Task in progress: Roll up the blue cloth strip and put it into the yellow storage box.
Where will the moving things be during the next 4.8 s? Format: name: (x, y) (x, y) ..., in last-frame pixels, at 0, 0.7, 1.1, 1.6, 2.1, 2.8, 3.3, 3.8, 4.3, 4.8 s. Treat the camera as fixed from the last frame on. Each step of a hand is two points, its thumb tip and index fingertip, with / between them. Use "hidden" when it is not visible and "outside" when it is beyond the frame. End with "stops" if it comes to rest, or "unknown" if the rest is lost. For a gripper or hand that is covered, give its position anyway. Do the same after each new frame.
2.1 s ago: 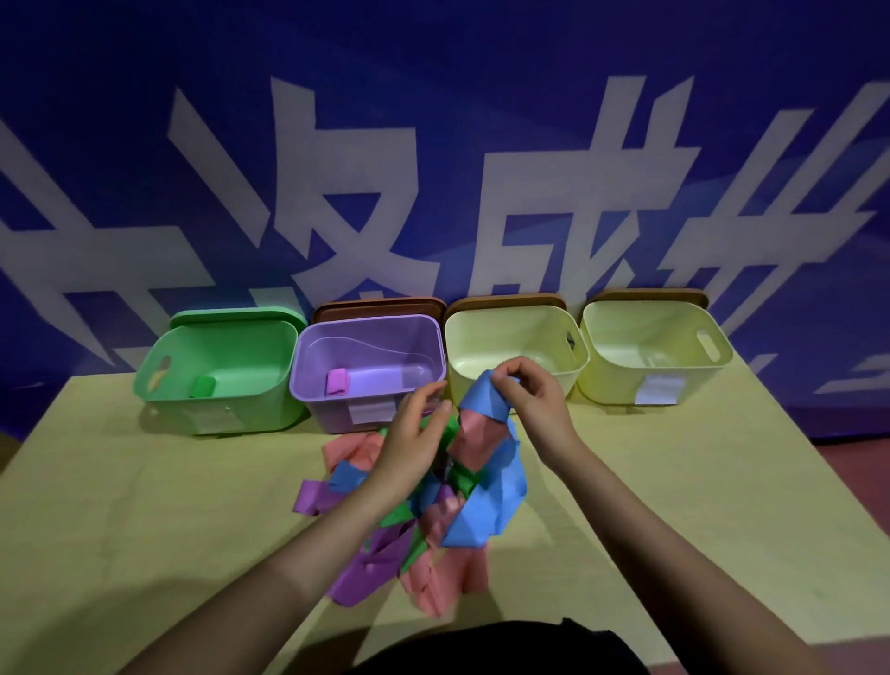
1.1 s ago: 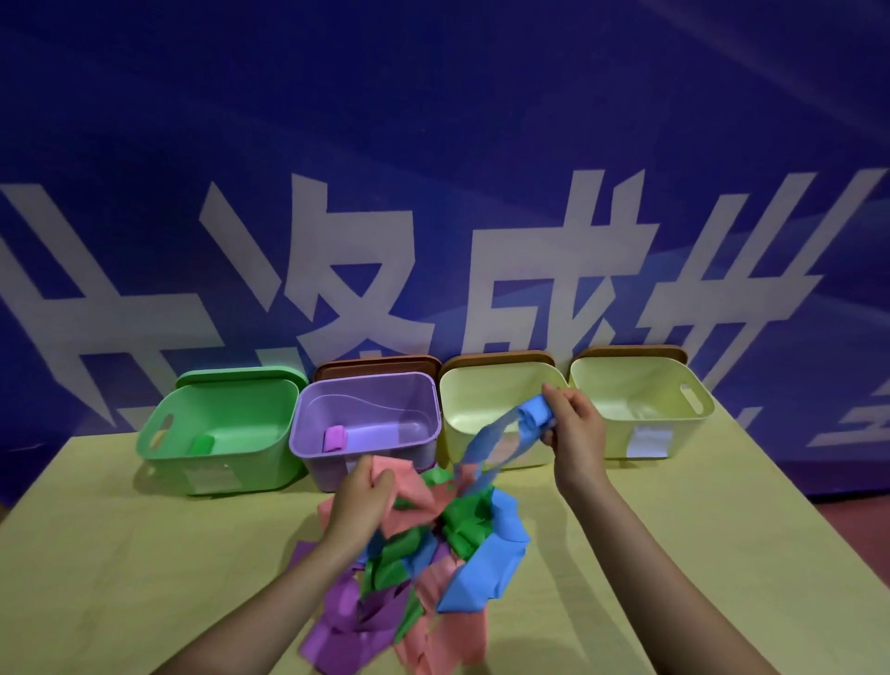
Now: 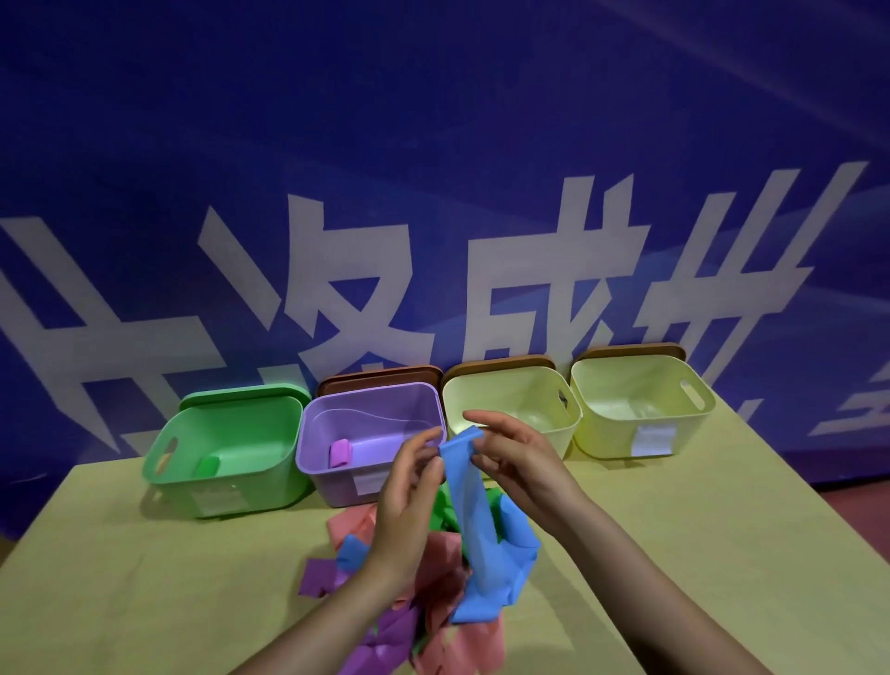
blue cloth strip: (470, 501) (455, 490) (481, 494) (450, 487) (461, 501) (418, 484) (399, 493) (378, 550) (350, 583) (373, 557)
left hand: (442, 455)/(446, 436) (453, 432)/(453, 442) (456, 425)/(489, 415) (397, 410)/(422, 408) (446, 417)/(471, 426) (315, 411)/(327, 411) (287, 434)/(295, 430) (414, 443)/(434, 471) (400, 488)/(417, 531) (408, 481)/(426, 500)
right hand: (471, 448)/(461, 421) (468, 436)/(479, 464) (470, 442)/(452, 448) (448, 503)/(454, 512) (449, 502)/(450, 524) (463, 521)/(486, 530) (490, 523)/(501, 535) (468, 483)/(460, 471) (387, 512)/(390, 509) (422, 486)/(417, 489)

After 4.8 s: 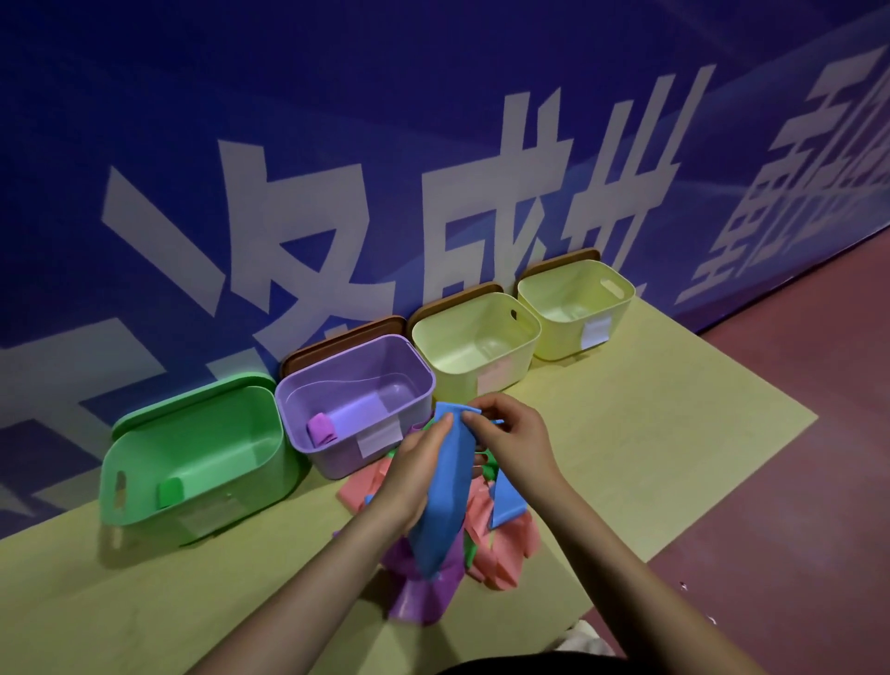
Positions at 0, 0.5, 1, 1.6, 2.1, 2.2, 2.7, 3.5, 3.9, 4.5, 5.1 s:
blue cloth strip: (445, 487) (527, 427) (629, 360) (620, 330) (601, 368) (595, 364) (579, 399) (612, 423) (585, 374) (604, 384) (583, 397)
left hand: (457, 411)/(475, 423) (506, 374)/(526, 370) (607, 325)/(619, 329) (613, 307)/(613, 330) (570, 324)/(583, 330) (571, 325)/(575, 334) (565, 356)/(566, 372) (592, 371)/(605, 378) (566, 360)/(573, 372) (582, 351)/(583, 368) (577, 350)/(575, 359)
right hand: (465, 413)/(465, 416) (533, 365)/(525, 360) (629, 325)/(617, 324) (616, 319)/(628, 316) (594, 325)/(585, 324) (593, 326)/(580, 326) (576, 357)/(585, 365) (612, 373)/(597, 368) (585, 358)/(584, 357) (602, 355)/(599, 358) (582, 361)/(569, 349)

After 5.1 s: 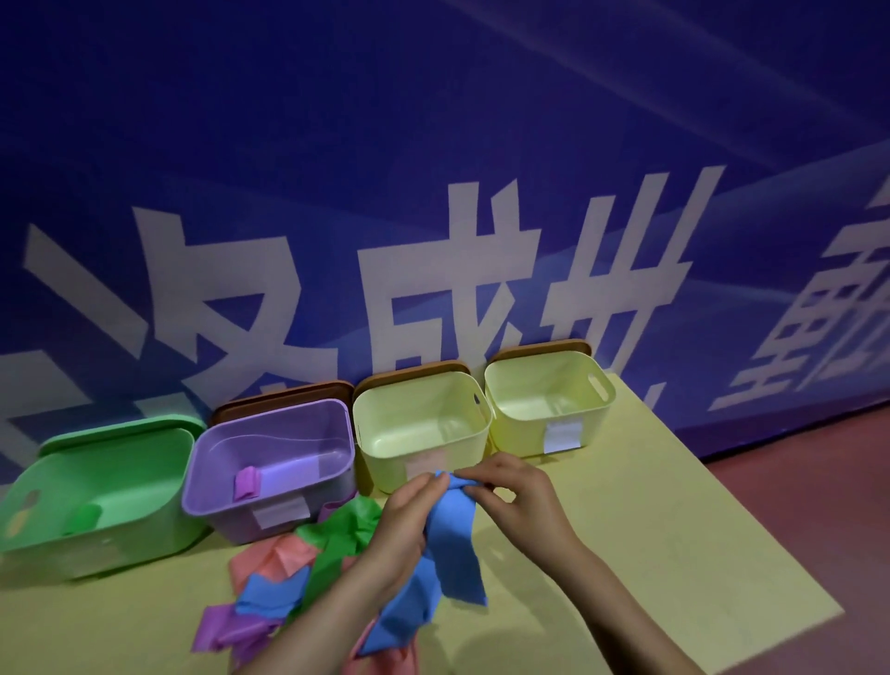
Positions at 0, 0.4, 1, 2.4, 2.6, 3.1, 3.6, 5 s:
blue cloth strip: (453, 532) (437, 507) (434, 504) (437, 490) (434, 488) (444, 496) stops
left hand: (456, 472)/(466, 480) (432, 468)/(440, 470) (417, 472)/(434, 473) (422, 463)/(439, 459) (428, 452)/(435, 462) (436, 465)/(430, 486) (442, 451)/(454, 456) (432, 442)/(452, 450)
right hand: (466, 486)/(451, 468) (453, 466)/(442, 466) (436, 473)/(435, 475) (452, 458)/(433, 447) (437, 465)/(429, 450) (449, 464)/(457, 479) (455, 452)/(439, 439) (450, 457)/(435, 434)

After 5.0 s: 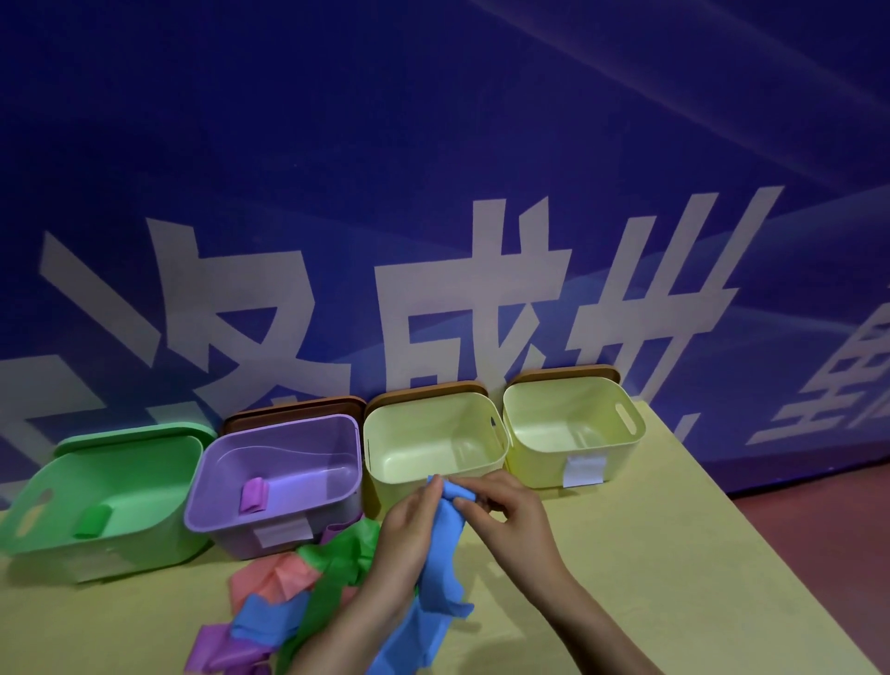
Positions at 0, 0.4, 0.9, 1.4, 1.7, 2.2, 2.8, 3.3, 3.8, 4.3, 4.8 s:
blue cloth strip: (444, 543) (449, 545) (454, 539) (451, 548) (447, 546) (452, 533) (447, 527) (451, 528) (451, 526) (462, 513) (460, 508)
left hand: (440, 480)/(461, 492) (457, 485)/(469, 497) (453, 496)/(466, 497) (446, 499)/(469, 515) (442, 487)/(462, 496) (444, 497)/(459, 499) (446, 488)/(461, 498) (444, 494)/(467, 498) (441, 507)/(457, 508) (453, 498)/(470, 510) (446, 499)/(461, 505)
right hand: (458, 499)/(443, 476) (472, 503)/(453, 476) (466, 496)/(457, 498) (460, 506)/(448, 497) (458, 506)/(438, 483) (464, 491)/(450, 480) (456, 485)/(458, 492) (461, 506)/(450, 498) (456, 509)/(459, 516) (473, 504)/(466, 479) (480, 497)/(459, 486)

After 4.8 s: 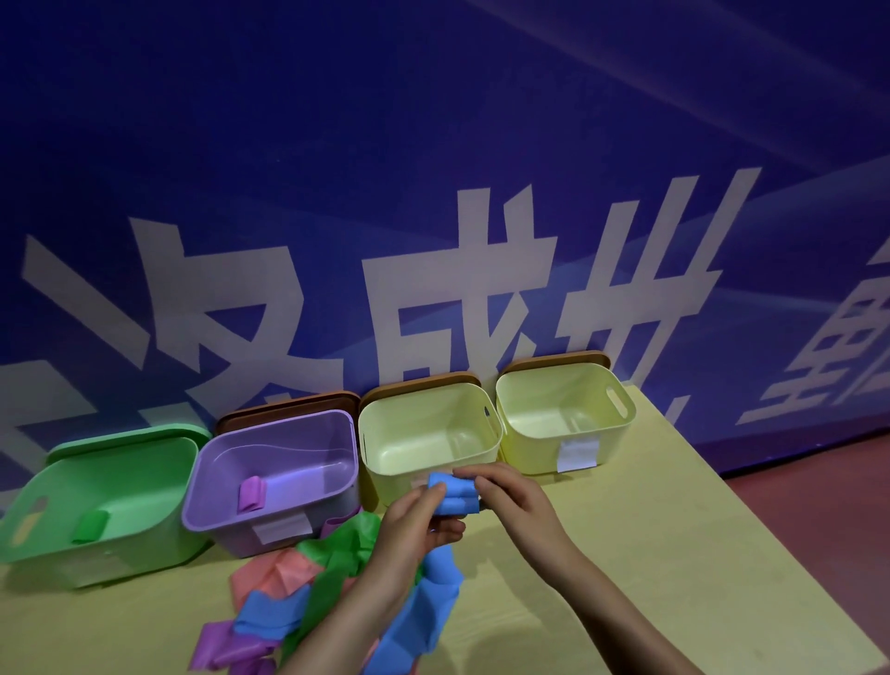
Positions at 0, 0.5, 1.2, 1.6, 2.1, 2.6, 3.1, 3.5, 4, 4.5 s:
blue cloth strip: (455, 494) (462, 496) (455, 499) (509, 496) (559, 452) (574, 390) (511, 419) (504, 429) stops
left hand: (441, 486)/(456, 491) (451, 508)/(465, 503) (440, 502)/(446, 477) (487, 488)/(499, 470) (543, 457)/(550, 441) (558, 398)/(562, 393) (492, 396)/(488, 388) stops
right hand: (474, 482)/(453, 472) (468, 496)/(461, 485) (469, 504)/(466, 471) (517, 499)/(510, 493) (575, 451)/(573, 446) (570, 390)/(568, 391) (507, 417)/(512, 419) stops

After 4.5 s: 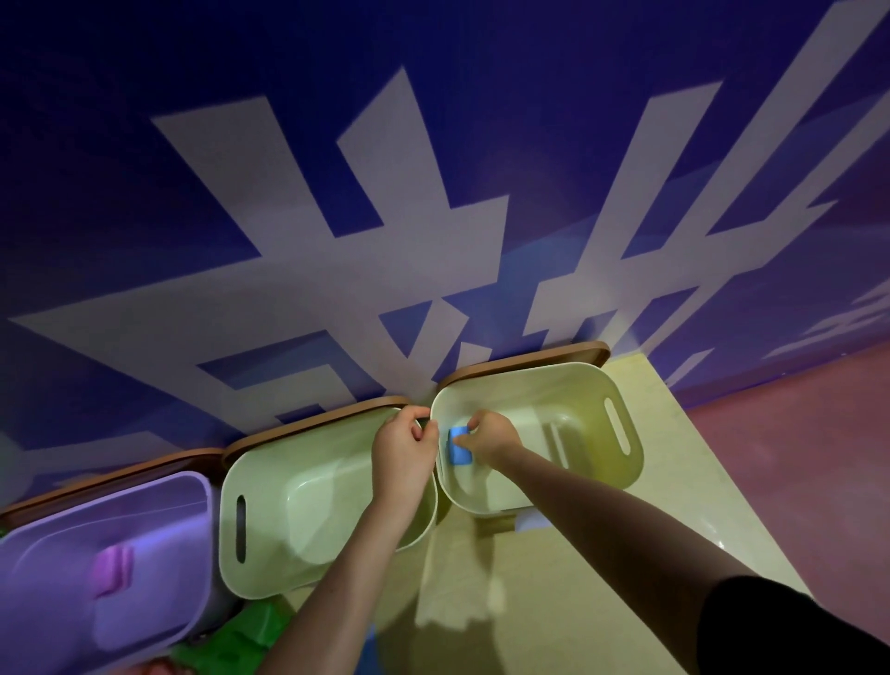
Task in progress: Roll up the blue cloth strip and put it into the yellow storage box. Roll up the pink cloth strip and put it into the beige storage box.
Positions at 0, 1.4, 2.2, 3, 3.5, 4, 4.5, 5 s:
left hand: (429, 419)/(430, 412) (431, 413)/(428, 406) (427, 416)/(424, 411) (401, 423)/(406, 422) (283, 645)/(294, 637) outside outside outside
right hand: (457, 433)/(470, 430) (447, 436)/(461, 437) (453, 447)/(460, 428) (470, 416)/(477, 417) (375, 619)/(364, 623) outside outside outside

